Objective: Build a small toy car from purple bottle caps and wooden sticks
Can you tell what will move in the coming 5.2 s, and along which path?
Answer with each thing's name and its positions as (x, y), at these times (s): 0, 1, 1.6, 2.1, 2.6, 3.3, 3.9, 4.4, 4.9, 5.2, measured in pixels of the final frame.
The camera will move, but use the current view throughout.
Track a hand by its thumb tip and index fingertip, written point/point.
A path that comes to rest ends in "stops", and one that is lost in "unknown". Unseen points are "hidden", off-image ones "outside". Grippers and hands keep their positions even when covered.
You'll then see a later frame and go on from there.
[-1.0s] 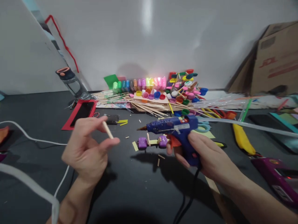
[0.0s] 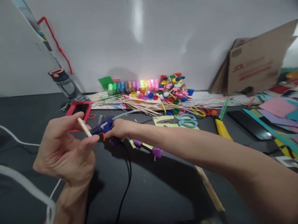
longer wooden stick piece: (85, 128) (133, 139) (154, 150) (155, 151) (155, 151) (157, 152) (156, 151) (157, 153) stops
short wooden stick piece: (155, 158) hidden (162, 146) (161, 150) (160, 150) (161, 148) (159, 147) (159, 148) stops
left hand: (104, 131)/(77, 114) (142, 144)/(135, 126) (158, 155)/(155, 141) (160, 155)/(156, 143) (161, 155)/(156, 144) (161, 154)/(159, 144) (160, 154)/(157, 142) (161, 157)/(158, 144) stops
right hand: (102, 138)/(107, 138) (159, 159)/(159, 165) (159, 140)/(161, 146) (158, 144)/(161, 149) (158, 145)/(161, 150) (159, 144)/(161, 149) (157, 149)/(159, 152) (156, 150)/(159, 153) (155, 154)/(161, 155) (157, 153)/(162, 155)

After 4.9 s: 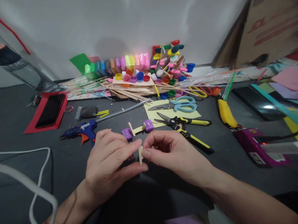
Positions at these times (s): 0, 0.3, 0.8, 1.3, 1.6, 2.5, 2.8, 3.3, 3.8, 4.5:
longer wooden stick piece: (140, 156) (141, 156) (141, 155) (141, 155) (141, 154) (132, 153) (133, 150) (140, 150) (143, 162) (143, 164)
short wooden stick piece: (142, 152) (143, 152) (143, 150) (143, 151) (143, 151) (132, 149) (135, 147) (140, 147) (142, 159) (142, 160)
left hand: (145, 160)/(142, 144) (145, 160)/(143, 144) (146, 160)/(145, 145) (147, 159)/(146, 144) (146, 158)/(145, 144) (141, 158)/(127, 144) (148, 171)/(128, 144) (127, 142)/(135, 140) (138, 158)/(147, 153) (140, 157)/(142, 159)
right hand: (136, 157)/(145, 157) (140, 154)/(146, 157) (141, 153)/(146, 155) (141, 152)/(148, 155) (141, 150)/(146, 154) (131, 165)/(138, 164) (137, 153)/(142, 162) (147, 150)/(150, 157) (149, 159)/(153, 168) (150, 160)/(154, 169)

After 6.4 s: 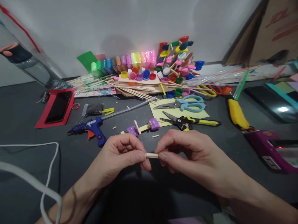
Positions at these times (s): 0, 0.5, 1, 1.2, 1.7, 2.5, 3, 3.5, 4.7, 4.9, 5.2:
longer wooden stick piece: (152, 156) (152, 158) (152, 160) (152, 158) (150, 153) (151, 148) (150, 150) (150, 143) (152, 148) (153, 148) (156, 155)
short wooden stick piece: (152, 154) (152, 157) (152, 158) (152, 155) (150, 151) (148, 147) (149, 149) (147, 142) (148, 146) (151, 148) (153, 156)
left hand: (148, 153)/(144, 156) (149, 155)/(143, 158) (152, 157)/(145, 160) (148, 153)/(148, 157) (147, 147)/(146, 157) (146, 145)/(144, 154) (146, 149)/(147, 155) (143, 143)/(142, 152) (145, 146)/(143, 158) (149, 148)/(152, 157) (154, 164)/(155, 150)
right hand: (158, 151)/(158, 161) (159, 152)/(161, 165) (158, 154)/(159, 166) (159, 151)/(160, 164) (159, 148)/(160, 157) (152, 149)/(152, 149) (154, 148)/(156, 155) (154, 143)/(152, 146) (157, 142)/(159, 149) (159, 139)/(161, 146) (158, 144)/(160, 152)

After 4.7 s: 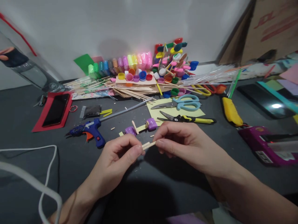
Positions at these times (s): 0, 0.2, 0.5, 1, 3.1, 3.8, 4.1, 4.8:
blue hot glue gun: (88, 130) (88, 130) (88, 130) (88, 130) hidden (159, 114) (160, 124) (159, 125)
longer wooden stick piece: (149, 146) (151, 147) (153, 153) (152, 156) hidden (92, 134) (104, 131) (107, 132)
short wooden stick piece: (146, 145) (148, 146) (150, 154) (150, 159) hidden (89, 138) (102, 134) (104, 135)
left hand: (142, 145)/(141, 157) (147, 146)/(150, 156) (152, 162)/(152, 148) (153, 167)/(155, 142) unknown
right hand: (153, 141)/(156, 147) (155, 137)/(158, 144) (154, 142)/(157, 150) (149, 144)/(147, 150) unknown

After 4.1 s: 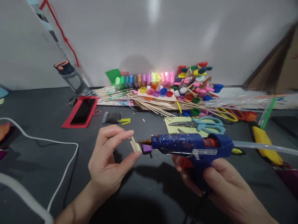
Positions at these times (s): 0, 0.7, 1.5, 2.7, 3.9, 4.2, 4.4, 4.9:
blue hot glue gun: (193, 151) (191, 150) (191, 150) (190, 149) (187, 150) stops
right hand: (197, 165)/(180, 162) (191, 163)/(179, 170) (188, 161)/(179, 171) (189, 161)/(182, 172) (188, 162)/(183, 175) (190, 160)/(181, 174) (189, 160)/(183, 175) (189, 164)/(182, 176)

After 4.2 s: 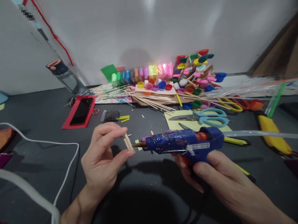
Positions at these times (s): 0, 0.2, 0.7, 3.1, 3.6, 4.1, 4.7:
blue hot glue gun: (188, 145) (188, 145) (187, 146) (96, 139) stops
longer wooden stick piece: (129, 142) (129, 142) (128, 142) (158, 182) (158, 169) (162, 163) (159, 171)
short wooden stick piece: (127, 144) (127, 144) (126, 145) (155, 182) (156, 170) (160, 165) (156, 172)
short wooden stick piece: hidden hidden hidden hidden (166, 160) (166, 165) (167, 174)
left hand: (135, 146)/(125, 129) (135, 146)/(125, 128) (134, 146)/(124, 128) (160, 184)/(156, 169) (164, 179)/(159, 156) (171, 175)/(164, 145) (162, 177)/(161, 160)
right hand: (189, 155)/(182, 169) (189, 155)/(184, 171) (188, 160)/(183, 171) (175, 151)/(170, 154) (160, 157)/(170, 163) (168, 147)/(171, 148) (158, 172)/(168, 170)

